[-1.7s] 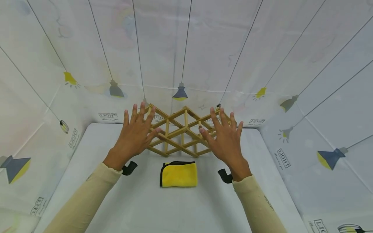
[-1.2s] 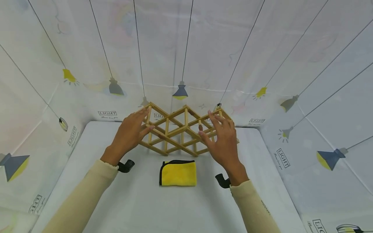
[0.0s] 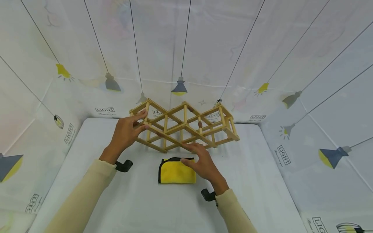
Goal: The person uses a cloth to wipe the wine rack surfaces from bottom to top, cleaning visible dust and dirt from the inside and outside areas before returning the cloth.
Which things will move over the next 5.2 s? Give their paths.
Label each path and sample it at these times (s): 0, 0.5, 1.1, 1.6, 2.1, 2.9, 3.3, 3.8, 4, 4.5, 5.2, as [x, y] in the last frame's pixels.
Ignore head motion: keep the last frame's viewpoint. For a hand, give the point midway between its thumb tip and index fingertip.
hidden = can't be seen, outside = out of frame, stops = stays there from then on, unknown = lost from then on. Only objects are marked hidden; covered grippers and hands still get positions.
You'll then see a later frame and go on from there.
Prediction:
yellow cloth with black trim: [177, 172] [177, 171] [177, 175] [176, 178] [182, 172] [229, 137] [237, 149] [230, 137] [232, 141] [242, 150] [214, 148]
right hand: [186, 151] [182, 162] [183, 170] [179, 177] [184, 169] [234, 130] [243, 141] [236, 131] [239, 134] [248, 143] [220, 140]

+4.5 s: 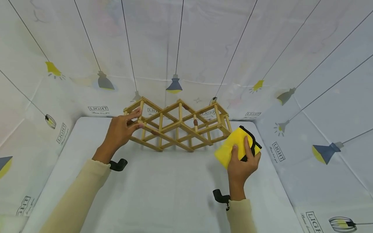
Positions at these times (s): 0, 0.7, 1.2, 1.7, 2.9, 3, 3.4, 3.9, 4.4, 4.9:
yellow cloth with black trim: [237, 148] [209, 146] [206, 147] [198, 152] [188, 141] [185, 138] [200, 150] [181, 149] [167, 152] [164, 151]
right hand: [243, 140] [215, 138] [213, 138] [203, 141] [191, 134] [189, 131] [203, 140] [186, 141] [174, 139] [173, 137]

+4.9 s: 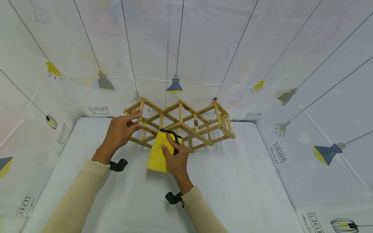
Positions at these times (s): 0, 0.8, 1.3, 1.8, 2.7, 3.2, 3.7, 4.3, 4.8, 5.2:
yellow cloth with black trim: [164, 151] [167, 150] [169, 140] [155, 145] [143, 140] [154, 148] [159, 149] [140, 142] [133, 148] [127, 153]
left hand: [148, 120] [147, 117] [149, 110] stops
right hand: [173, 138] [173, 139] [175, 131] [159, 135] [148, 132] [155, 140] [160, 139] [142, 135] [135, 137] [131, 139]

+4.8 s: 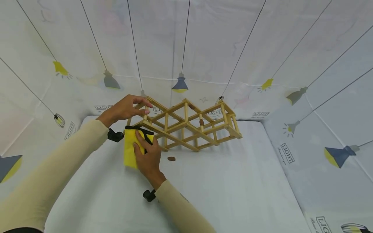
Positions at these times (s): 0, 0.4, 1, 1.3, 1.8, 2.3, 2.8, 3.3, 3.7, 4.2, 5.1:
yellow cloth with black trim: [138, 148] [133, 152] [132, 152] [129, 151] [149, 160] [131, 148] [150, 160] [152, 157] [153, 159] [171, 149] [178, 159]
right hand: [141, 137] [136, 138] [134, 140] [130, 142] [149, 147] [133, 140] [155, 147] [157, 144] [156, 146] [176, 140] [180, 147]

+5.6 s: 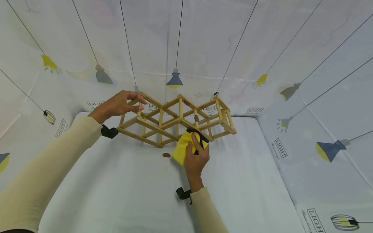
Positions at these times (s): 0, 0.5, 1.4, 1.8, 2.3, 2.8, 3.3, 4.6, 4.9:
yellow cloth with black trim: [190, 148] [187, 149] [191, 146] [201, 145] [208, 151] [209, 156] [214, 146] [209, 155] [194, 159]
right hand: [194, 138] [192, 139] [195, 138] [208, 136] [214, 141] [217, 144] [224, 137] [216, 144] [203, 146]

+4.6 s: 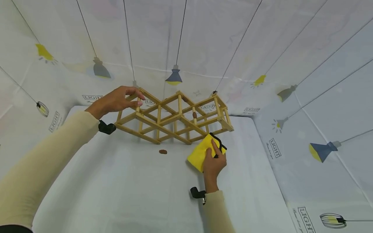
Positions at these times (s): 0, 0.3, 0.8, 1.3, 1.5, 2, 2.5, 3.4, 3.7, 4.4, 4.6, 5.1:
yellow cloth with black trim: [206, 153] [191, 157] [191, 155] [191, 155] [194, 154] [189, 154] [169, 146] [176, 148] [188, 154] [183, 153] [187, 158] [185, 155]
right hand: [214, 142] [200, 144] [198, 144] [199, 143] [201, 143] [193, 144] [173, 138] [179, 137] [190, 142] [184, 142] [189, 147] [187, 144]

